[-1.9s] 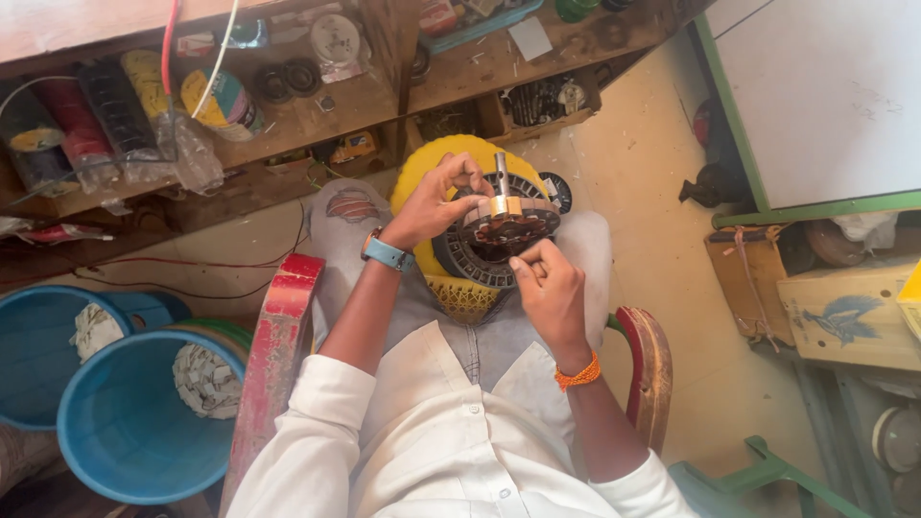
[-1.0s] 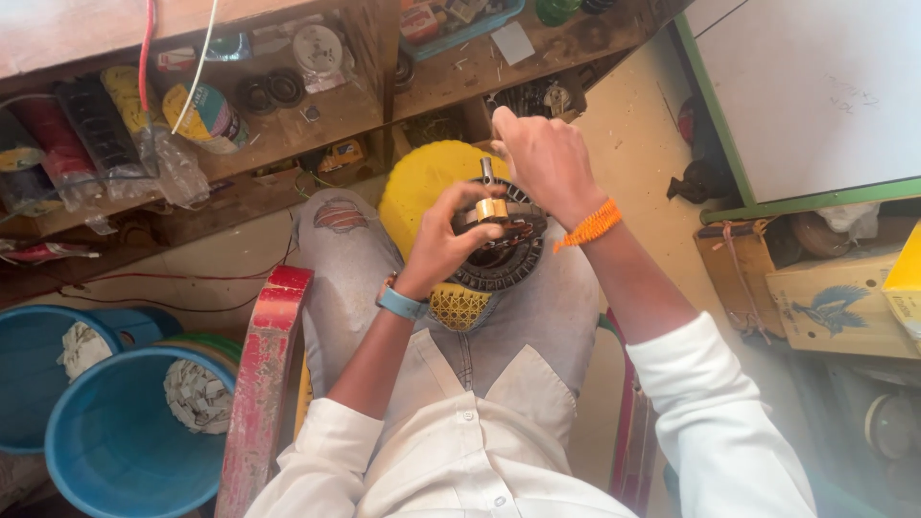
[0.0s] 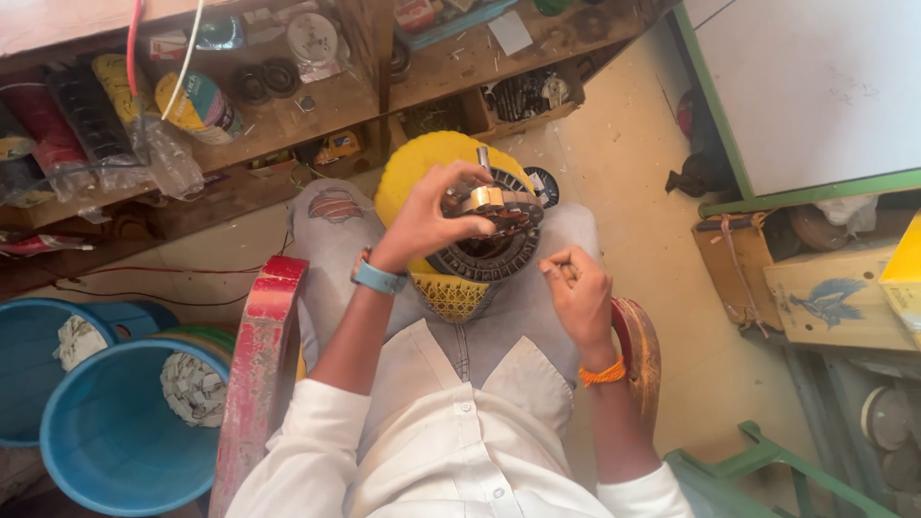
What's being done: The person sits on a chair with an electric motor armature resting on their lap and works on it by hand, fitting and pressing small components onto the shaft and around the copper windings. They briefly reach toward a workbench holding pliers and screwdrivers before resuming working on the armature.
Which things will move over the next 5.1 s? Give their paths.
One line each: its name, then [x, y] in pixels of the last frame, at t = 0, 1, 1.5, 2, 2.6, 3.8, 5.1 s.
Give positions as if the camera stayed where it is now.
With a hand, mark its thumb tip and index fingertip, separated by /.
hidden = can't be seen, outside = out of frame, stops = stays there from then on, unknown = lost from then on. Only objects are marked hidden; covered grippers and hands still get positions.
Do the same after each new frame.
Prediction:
thin copper winding wire: [537, 260] [483, 144] [471, 208] [552, 230] [542, 202] [484, 197] [592, 204]
left hand: [489, 218]/[482, 182] [480, 207]/[466, 180] [469, 194]/[465, 167] [494, 224]/[485, 187] [490, 218]/[483, 190] [470, 192]/[461, 164] [494, 214]/[481, 192]
right hand: [545, 261]/[552, 266] [484, 140]/[498, 131] [479, 209]/[492, 206] [560, 228]/[568, 234] [557, 200]/[572, 190] [491, 200]/[509, 196] [603, 203]/[608, 196]

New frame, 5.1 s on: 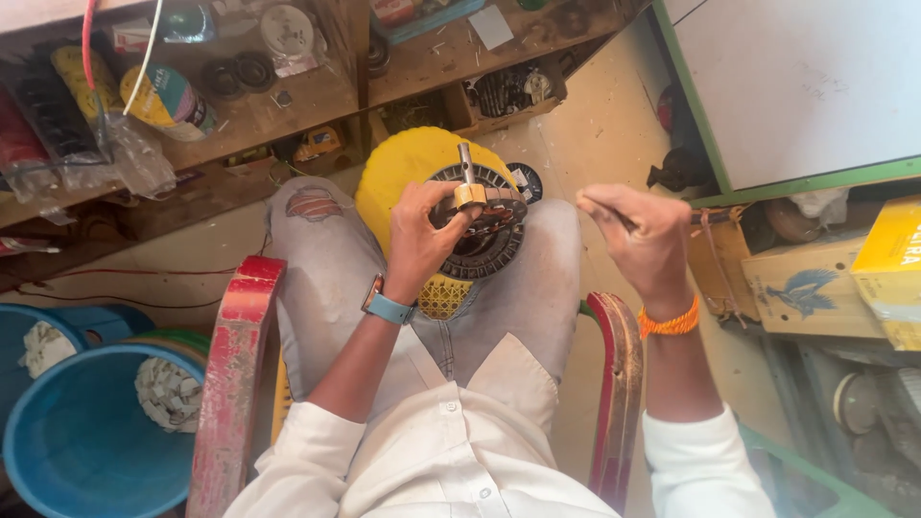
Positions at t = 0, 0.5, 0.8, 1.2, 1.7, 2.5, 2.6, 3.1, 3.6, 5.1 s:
thin copper winding wire: [571, 200] [463, 112] [451, 142] [457, 163] [524, 246] [476, 156] [470, 157] [457, 167] [502, 250] [520, 191]
left hand: [474, 211]/[461, 189] [476, 213]/[460, 185] [428, 163]/[428, 141] [459, 185]/[458, 138] [454, 187]/[462, 170] [469, 209]/[452, 179] [446, 186]/[435, 163] [458, 179]/[447, 120] [460, 188]/[472, 166] [478, 218]/[467, 191]
right hand: [582, 199]/[587, 192] [461, 104]/[469, 103] [442, 133]/[445, 129] [470, 159]/[468, 155] [528, 245]/[526, 251] [478, 152]/[481, 149] [473, 156]/[476, 150] [461, 165]/[468, 157] [510, 252]/[516, 262] [532, 192]/[541, 192]

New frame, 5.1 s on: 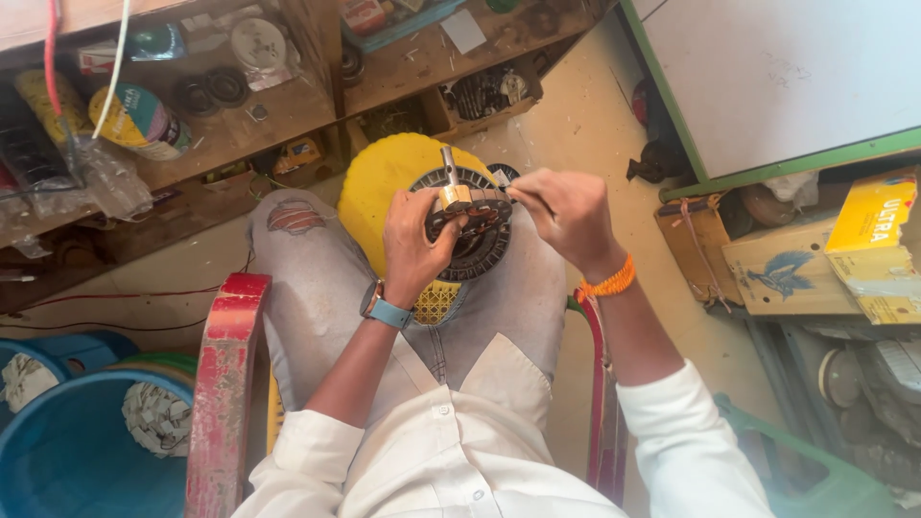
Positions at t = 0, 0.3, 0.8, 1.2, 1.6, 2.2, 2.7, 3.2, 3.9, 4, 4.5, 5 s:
thin copper winding wire: [501, 191] [457, 146] [434, 148] [455, 236] [542, 223] [450, 140] [448, 190] [534, 236] [452, 140] [451, 137] [447, 200] [533, 249]
left hand: [461, 221]/[449, 195] [466, 221]/[451, 194] [437, 176]/[416, 109] [442, 199]/[441, 140] [465, 226]/[454, 184] [475, 214]/[457, 190] [440, 190]/[429, 178] [467, 228]/[452, 189] [474, 216]/[458, 191] [473, 213]/[455, 189] [444, 191]/[432, 177] [465, 222]/[450, 187]
right hand: [512, 192]/[521, 191] [459, 141]/[475, 137] [432, 141]/[446, 134] [461, 235]/[475, 238] [551, 219]/[559, 225] [447, 137]/[466, 131] [455, 185]/[473, 184] [544, 234]/[549, 238] [451, 131]/[474, 131] [450, 130]/[469, 123] [460, 196]/[476, 196] [542, 248]/[549, 255]

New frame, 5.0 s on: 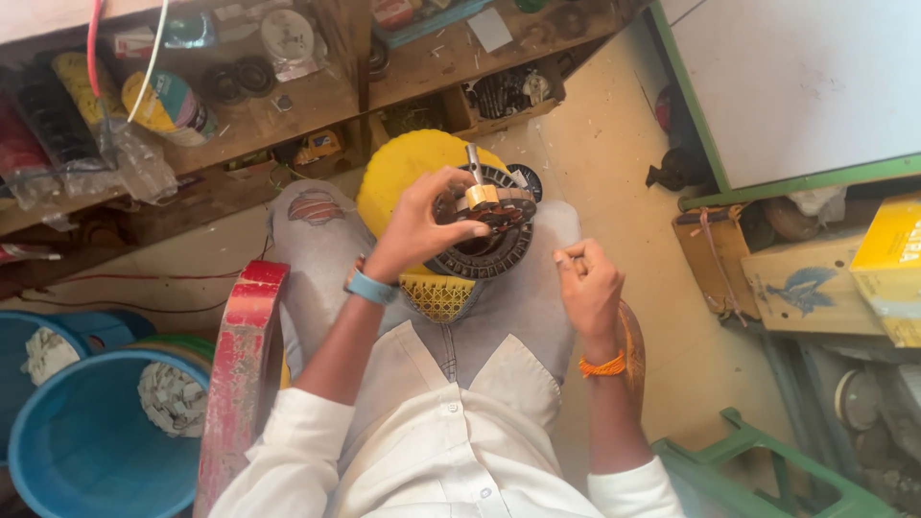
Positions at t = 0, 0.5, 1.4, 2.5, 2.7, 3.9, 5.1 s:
thin copper winding wire: [550, 252] [530, 172] [462, 137] [547, 170] [497, 138] [543, 249] [480, 140]
left hand: [483, 222]/[470, 186] [487, 214]/[475, 187] [468, 180]/[446, 161] [497, 211]/[485, 186] [498, 214]/[486, 188] [476, 209]/[478, 179] [467, 184]/[454, 169]
right hand: [559, 252]/[565, 259] [539, 170]/[554, 172] [459, 128]/[475, 121] [555, 169]/[569, 174] [504, 134]/[524, 138] [549, 246]/[556, 251] [487, 135]/[503, 134]

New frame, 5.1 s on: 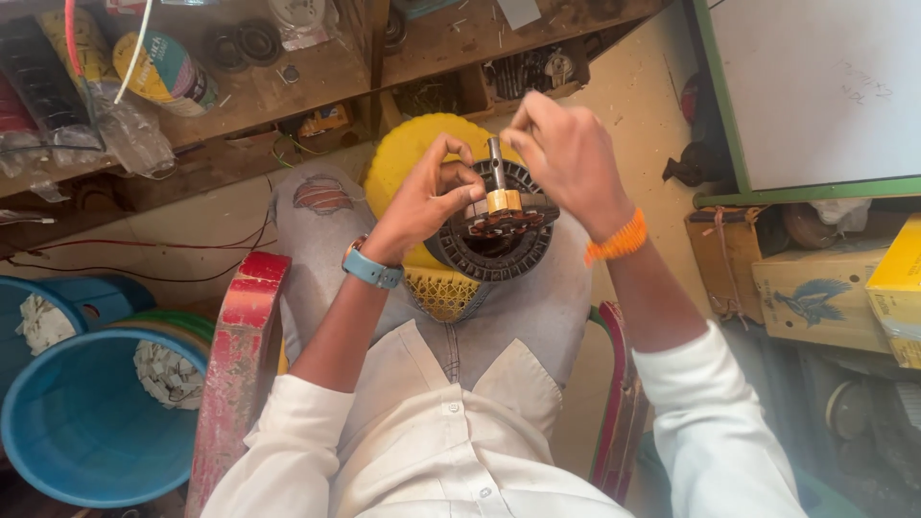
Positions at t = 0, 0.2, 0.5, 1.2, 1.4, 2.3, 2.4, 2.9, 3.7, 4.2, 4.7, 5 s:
thin copper winding wire: [499, 141] [505, 233] [495, 268] [597, 211] [532, 162] [503, 234] [502, 253] [617, 210] [498, 118] [506, 267] [626, 210] [547, 136]
left hand: [482, 186]/[469, 168] [488, 191]/[481, 175] [481, 195]/[485, 165] [511, 218]/[502, 188] [510, 218]/[500, 190] [486, 192]/[478, 177] [487, 191]/[480, 176] [511, 216]/[499, 186] [489, 182]/[475, 155] [483, 193]/[485, 163] [510, 219]/[498, 189] [510, 219]/[501, 189]
right hand: [507, 136]/[525, 137] [509, 230]/[529, 232] [503, 276]/[517, 283] [611, 207]/[622, 215] [543, 159]/[564, 164] [511, 234]/[529, 239] [508, 261]/[523, 270] [639, 212]/[650, 221] [488, 107]/[505, 101] [509, 278]/[524, 283] [640, 215]/[650, 223] [554, 132]/[572, 139]

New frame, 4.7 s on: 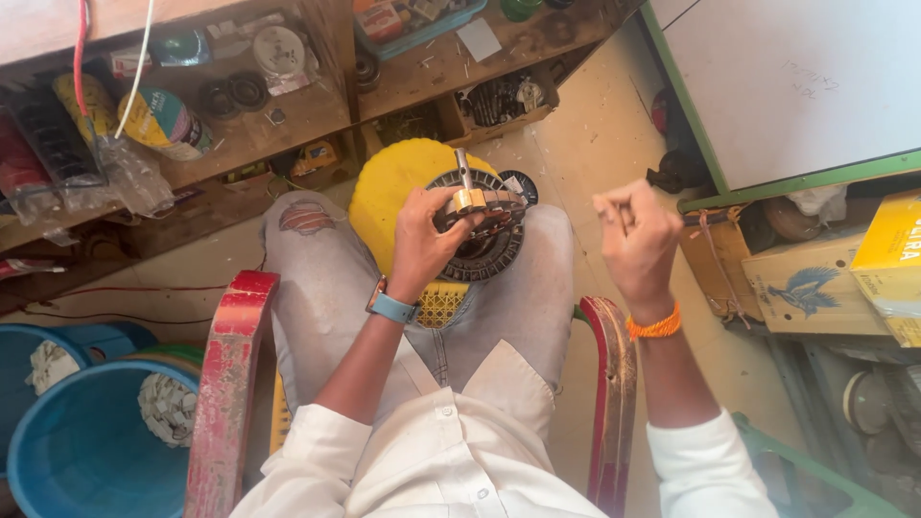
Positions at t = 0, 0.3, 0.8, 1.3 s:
thin copper winding wire: [583, 200] [490, 133] [443, 125] [466, 264]
left hand: [477, 219]/[464, 192] [478, 219]/[466, 192] [459, 192]/[454, 142] [452, 199]/[453, 148]
right hand: [596, 203]/[605, 209] [497, 128]/[513, 132] [437, 117]/[451, 109] [472, 268]/[486, 272]

